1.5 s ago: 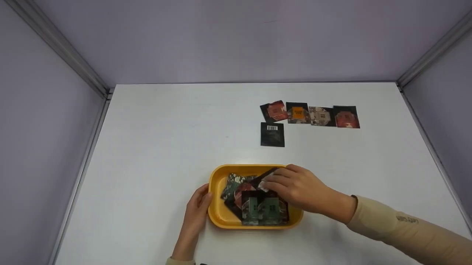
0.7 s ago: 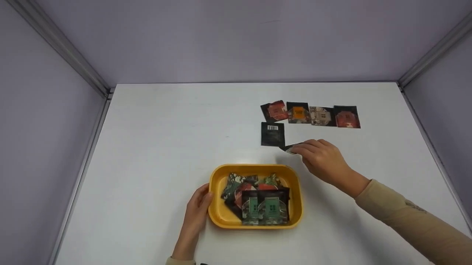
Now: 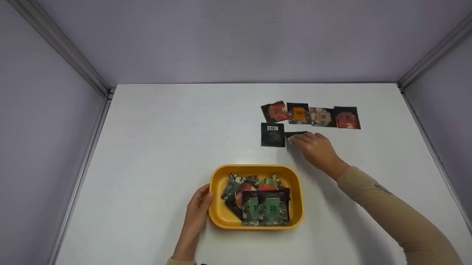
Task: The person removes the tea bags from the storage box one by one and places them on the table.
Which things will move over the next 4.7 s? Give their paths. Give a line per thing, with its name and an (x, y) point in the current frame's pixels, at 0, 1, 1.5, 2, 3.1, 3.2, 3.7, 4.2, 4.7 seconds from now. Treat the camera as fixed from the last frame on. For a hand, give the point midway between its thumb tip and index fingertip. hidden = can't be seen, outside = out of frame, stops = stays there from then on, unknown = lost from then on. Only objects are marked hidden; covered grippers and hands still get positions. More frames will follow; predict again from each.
right hand: (294, 140) (292, 144) (290, 148) (278, 167) (270, 210) (270, 212) (269, 214) (267, 214) (266, 204)

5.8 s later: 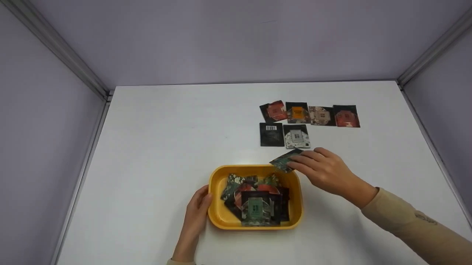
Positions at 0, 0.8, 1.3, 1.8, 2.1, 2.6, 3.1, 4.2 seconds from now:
green and black tea bag: (287, 160) (313, 138) (317, 133) (319, 137) stops
right hand: (293, 163) (320, 137) (323, 132) (321, 139) (320, 143) (320, 145) (312, 146) (269, 186)

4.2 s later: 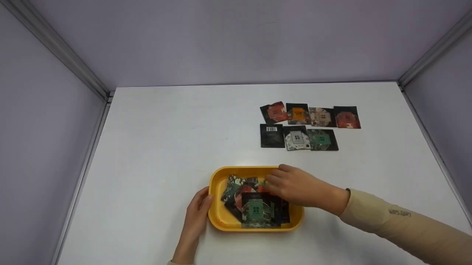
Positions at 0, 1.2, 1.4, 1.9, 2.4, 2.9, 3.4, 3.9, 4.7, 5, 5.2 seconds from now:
green and black tea bag: (256, 210) (255, 210) (255, 210) (253, 210) (257, 208) (260, 206) (274, 190) (292, 177) (343, 150) (353, 144) (355, 142)
right hand: (270, 188) (255, 212) (254, 212) (255, 218) (251, 216) (257, 210) (274, 195) (298, 178) (347, 150) (359, 145) (362, 143)

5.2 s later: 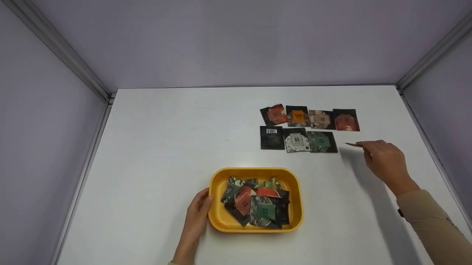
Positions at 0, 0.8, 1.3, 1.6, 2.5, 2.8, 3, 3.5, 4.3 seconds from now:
right hand: (361, 145) (351, 145) (349, 151) (349, 150) (333, 158) (325, 161) (319, 163) (305, 171) (278, 197)

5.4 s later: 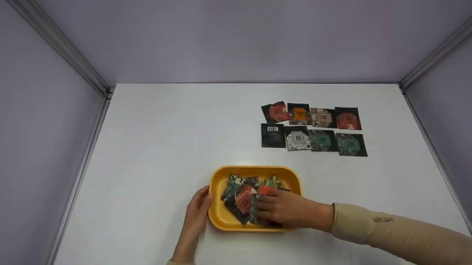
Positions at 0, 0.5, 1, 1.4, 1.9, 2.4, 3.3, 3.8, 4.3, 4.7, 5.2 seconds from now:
green and black tea bag: (263, 210) (262, 210) (258, 206) (260, 206) (258, 204) (262, 195) (288, 168) (303, 157) (300, 161) stops
right hand: (262, 215) (263, 213) (259, 217) (258, 215) (257, 210) (264, 203) (293, 170) (307, 160) (303, 162) (302, 168) (300, 171)

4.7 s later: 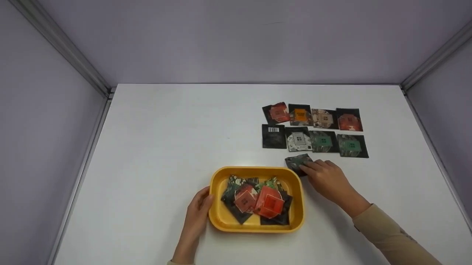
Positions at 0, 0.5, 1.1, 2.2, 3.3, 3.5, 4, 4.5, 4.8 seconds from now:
right hand: (303, 169) (301, 172) (301, 174) (282, 187) (270, 206) (268, 206) (269, 211) (260, 210) (259, 207)

